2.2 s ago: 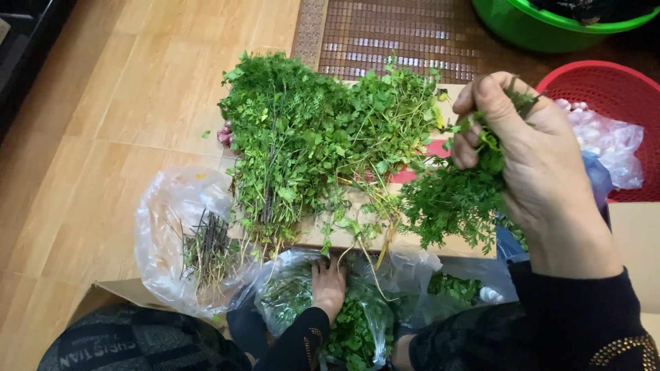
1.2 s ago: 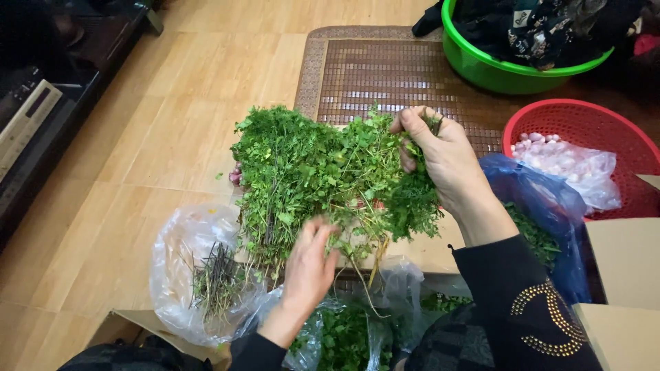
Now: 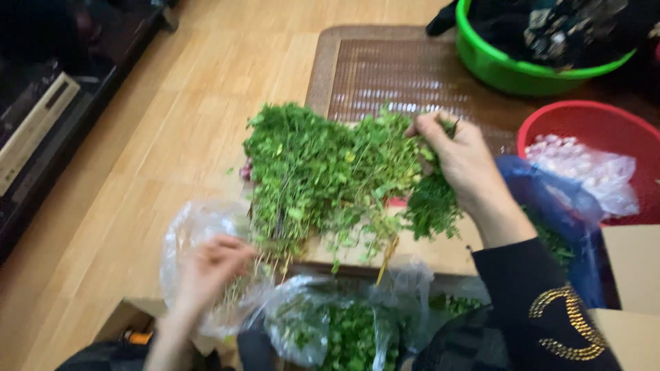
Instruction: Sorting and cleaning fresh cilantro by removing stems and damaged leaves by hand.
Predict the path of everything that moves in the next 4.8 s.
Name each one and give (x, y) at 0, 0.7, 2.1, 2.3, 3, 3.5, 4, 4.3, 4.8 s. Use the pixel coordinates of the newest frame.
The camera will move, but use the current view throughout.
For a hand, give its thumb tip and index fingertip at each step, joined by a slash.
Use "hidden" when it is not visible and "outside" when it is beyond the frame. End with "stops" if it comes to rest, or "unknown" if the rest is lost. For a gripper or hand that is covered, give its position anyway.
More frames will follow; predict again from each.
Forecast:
handful of cilantro leaves: (433, 196) (393, 241) hidden hidden hidden hidden hidden hidden hidden
dark-stemmed cilantro sprig: hidden hidden (278, 218) (282, 215) (286, 191) (284, 176) (285, 184) stops
left hand: (248, 255)/(247, 257) (303, 339)/(308, 317) (270, 255)/(268, 251) (280, 236)/(275, 234) (283, 223)/(282, 214) (288, 218)/(291, 210) (284, 218)/(292, 198) (284, 222)/(295, 197) (290, 204)/(300, 204)
right hand: (420, 119)/(414, 136) (376, 162)/(376, 182) unknown

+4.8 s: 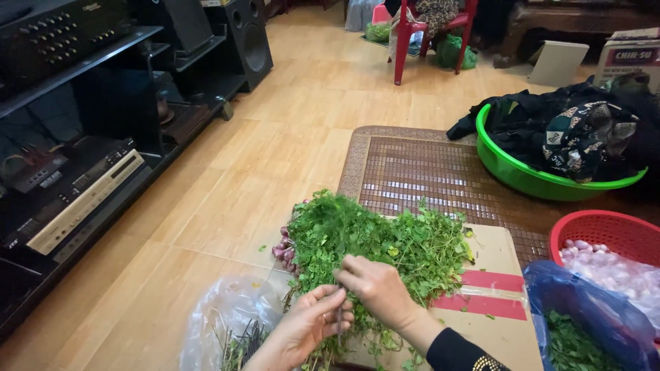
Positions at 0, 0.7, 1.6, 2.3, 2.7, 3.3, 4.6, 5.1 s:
dark-stemmed cilantro sprig: (339, 278) (343, 277) (346, 277) (260, 294) hidden hidden hidden hidden
dark-stemmed cilantro stalks: hidden hidden hidden hidden hidden hidden (351, 304) (380, 297)
left hand: (342, 295)/(349, 294) (345, 284)/(349, 282) (340, 289)/(352, 287) (261, 295)/(269, 286) (251, 334)/(237, 318) (308, 322)/(302, 294) (313, 307)/(312, 270) (305, 308)/(308, 276)
right hand: (345, 271)/(339, 272) (348, 266)/(347, 259) (361, 266)/(347, 249) (450, 243)/(433, 248) outside outside (367, 317)/(374, 303) (405, 319)/(416, 299)

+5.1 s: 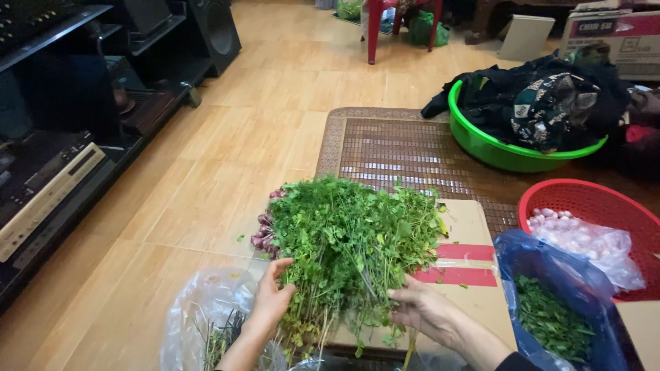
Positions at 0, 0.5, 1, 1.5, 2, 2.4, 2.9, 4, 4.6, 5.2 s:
dark-stemmed cilantro stalks: (366, 276) (364, 269) (349, 276) (321, 267) (329, 274) (332, 275) (331, 281) (328, 277) (323, 275) (331, 269)
left hand: (291, 293)/(293, 261) (298, 294)/(301, 266) (347, 302)/(338, 286) (315, 292)/(310, 271) (324, 303)/(319, 293) (320, 300)/(313, 297) (320, 299)/(313, 298) (316, 295)/(315, 289) (317, 284)/(318, 281) (328, 297)/(324, 278)
right hand: (391, 295)/(401, 274) (391, 295)/(381, 279) (376, 312)/(387, 291) (373, 290)/(380, 292) (333, 284)/(335, 288) (341, 289)/(342, 284) (331, 299)/(336, 302) (375, 249)/(365, 250) (342, 285)/(340, 279) (349, 288)/(350, 286)

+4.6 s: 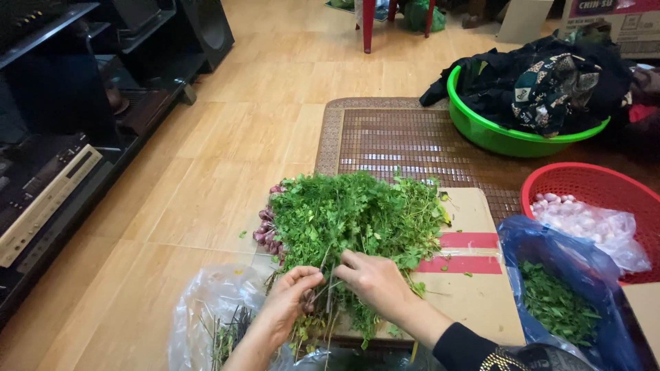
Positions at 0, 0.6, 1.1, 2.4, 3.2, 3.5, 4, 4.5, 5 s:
dark-stemmed cilantro stalks: (325, 268) (334, 261) (323, 252) (323, 254) (309, 235) (310, 232) (327, 255) (333, 243) (330, 235)
handful of cilantro leaves: hidden hidden (387, 233) (408, 308) (372, 312) (360, 254) (436, 250) (407, 254) (384, 258)
left hand: (319, 277)/(321, 274) (331, 289)/(327, 270) (319, 278)/(324, 267) (321, 287)/(325, 268) (313, 268)/(318, 249) (316, 279)/(320, 262) (324, 299)/(322, 273) (329, 295)/(325, 271) (324, 291)/(326, 275)
right hand: (345, 277)/(342, 271) (352, 280)/(353, 278) (392, 209)/(387, 212) (355, 241)/(348, 231) (335, 236)/(322, 235) (374, 190)/(368, 187) (369, 214)/(355, 206) (338, 256)/(338, 258) (391, 194)/(386, 191)

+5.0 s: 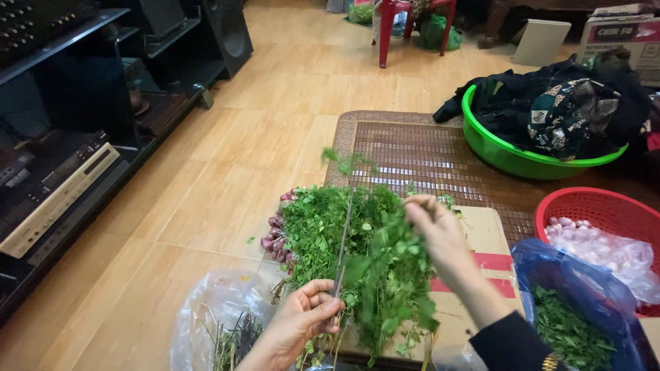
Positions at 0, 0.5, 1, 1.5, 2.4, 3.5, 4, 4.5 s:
dark-stemmed cilantro stalks: (343, 247) (349, 259) (352, 264) (345, 307) (236, 334) hidden hidden hidden
handful of cilantro leaves: (397, 273) (420, 255) (445, 235) (474, 212) (511, 239) (493, 289) (495, 313) (496, 318)
left hand: (336, 303)/(337, 287) (336, 303)/(339, 288) (337, 301)/(345, 285) (340, 318)/(349, 300) (240, 336)/(221, 321) (380, 311)/(367, 296) (394, 318)/(372, 288) (394, 309)/(391, 294)
right hand: (407, 210)/(402, 207) (361, 258)/(340, 240) (375, 246)/(359, 240) (506, 179)/(494, 172) (554, 184)/(539, 184) (398, 285)/(395, 283) (427, 255)/(420, 254) (428, 248)/(422, 250)

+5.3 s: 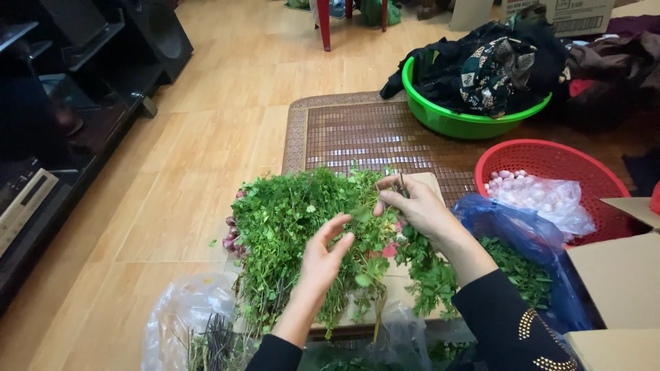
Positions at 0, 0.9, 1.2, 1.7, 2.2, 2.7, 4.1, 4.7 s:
handful of cilantro leaves: (428, 268) (426, 269) (416, 268) (388, 250) (384, 254) (378, 267) outside outside
clear plastic bag of cilantro leaves: (345, 359) (345, 359) (345, 359) (345, 359) (345, 359) (345, 359) outside outside
left hand: (349, 236)/(346, 218) (312, 293)/(304, 278) (297, 296)/(294, 284) (291, 281)/(289, 273) (328, 298)/(323, 285) (297, 295)/(288, 279) outside outside/(278, 366)
right hand: (382, 194)/(376, 186) (389, 204)/(371, 197) (365, 216)/(359, 208) (311, 264)/(307, 264) (373, 189)/(365, 191) (308, 282)/(295, 282) (322, 370)/outside outside

